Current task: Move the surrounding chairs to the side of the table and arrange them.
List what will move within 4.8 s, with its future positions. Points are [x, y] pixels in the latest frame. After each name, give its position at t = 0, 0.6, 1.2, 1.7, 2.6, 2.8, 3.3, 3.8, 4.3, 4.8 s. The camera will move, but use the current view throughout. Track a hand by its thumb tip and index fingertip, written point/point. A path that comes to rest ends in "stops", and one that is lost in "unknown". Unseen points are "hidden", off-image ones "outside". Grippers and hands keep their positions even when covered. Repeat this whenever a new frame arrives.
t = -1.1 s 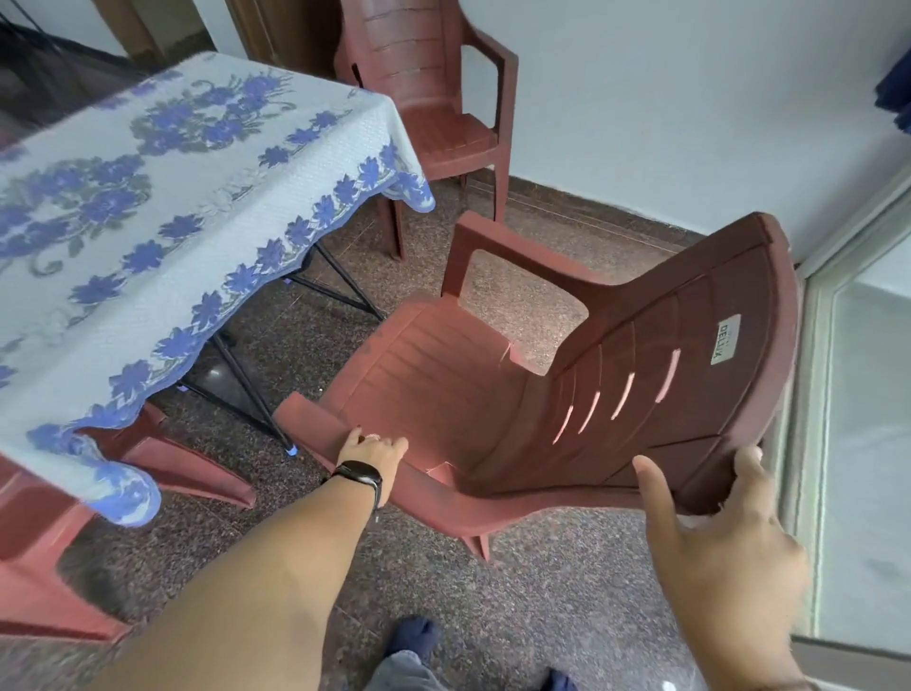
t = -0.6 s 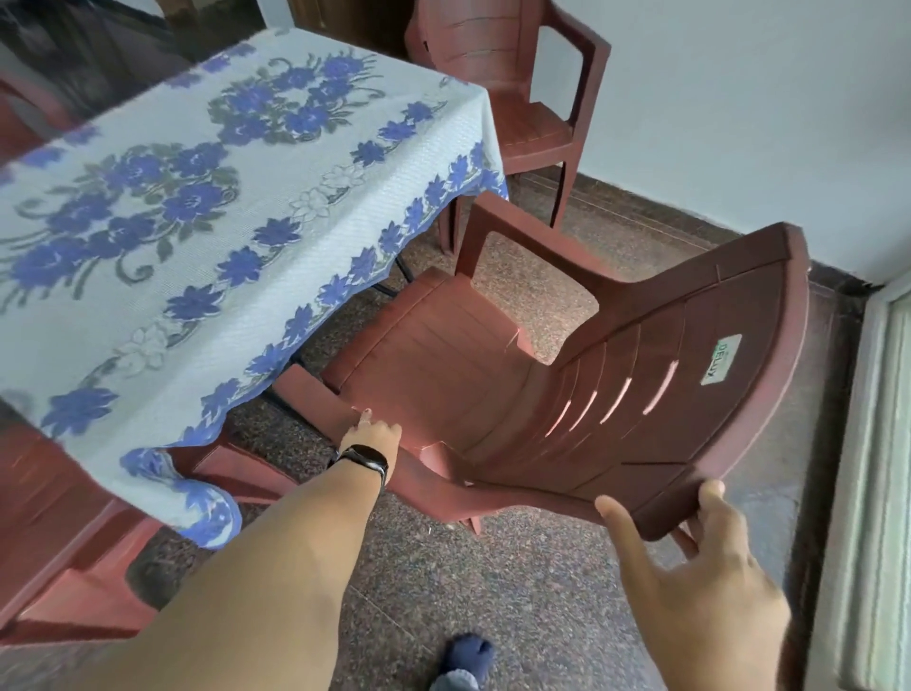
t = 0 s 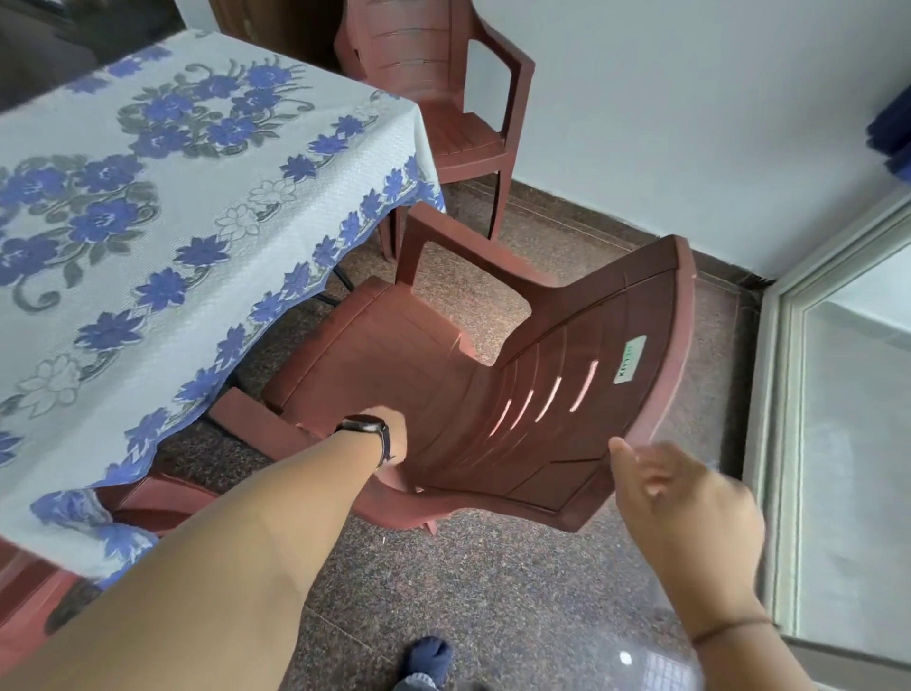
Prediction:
maroon plastic armchair: [434, 107] [434, 107] [434, 107] [434, 107] [434, 107] [420, 94] [417, 98] [422, 94] [405, 109] [416, 74]
left hand: [393, 441]/[393, 432] [629, 243]/[605, 235] [620, 138]/[592, 134] [619, 69]/[596, 70] [528, 35]/[505, 37] [517, 41]/[492, 43] unknown
right hand: [625, 431]/[631, 459] [731, 293]/[743, 248] [707, 136]/[708, 106] [668, 31]/[666, 8] outside outside outside outside outside outside

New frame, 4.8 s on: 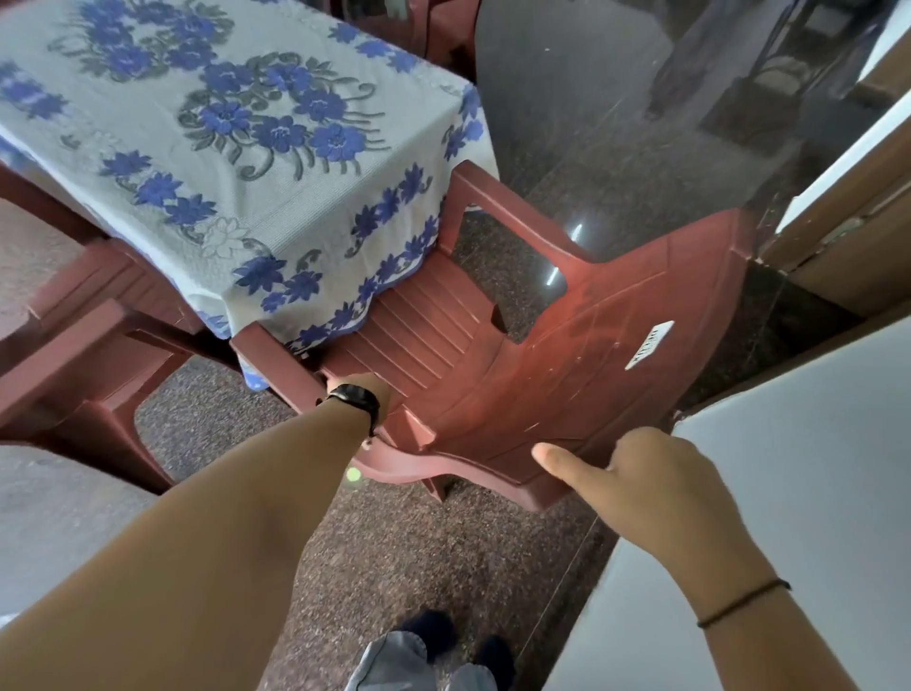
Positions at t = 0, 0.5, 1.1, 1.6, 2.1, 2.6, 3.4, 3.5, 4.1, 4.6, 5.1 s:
maroon plastic armchair: [498, 378] [501, 357] stops
maroon plastic armchair: [430, 28] [430, 28] [430, 28] [430, 28] [430, 28] [430, 28] [430, 28] [430, 28] outside outside outside
left hand: [387, 418]/[387, 393] [533, 310]/[509, 293] [477, 305]/[442, 296] [468, 342]/[426, 330] [501, 264]/[456, 264] [543, 64]/[505, 56] outside outside outside outside/[454, 5] [478, 46]/[457, 52]
right hand: [543, 442]/[613, 502] [607, 254]/[622, 250] [516, 287]/[487, 259] [503, 296]/[459, 259] [521, 240]/[470, 208] [549, 35]/outside outside outside outside outside outside

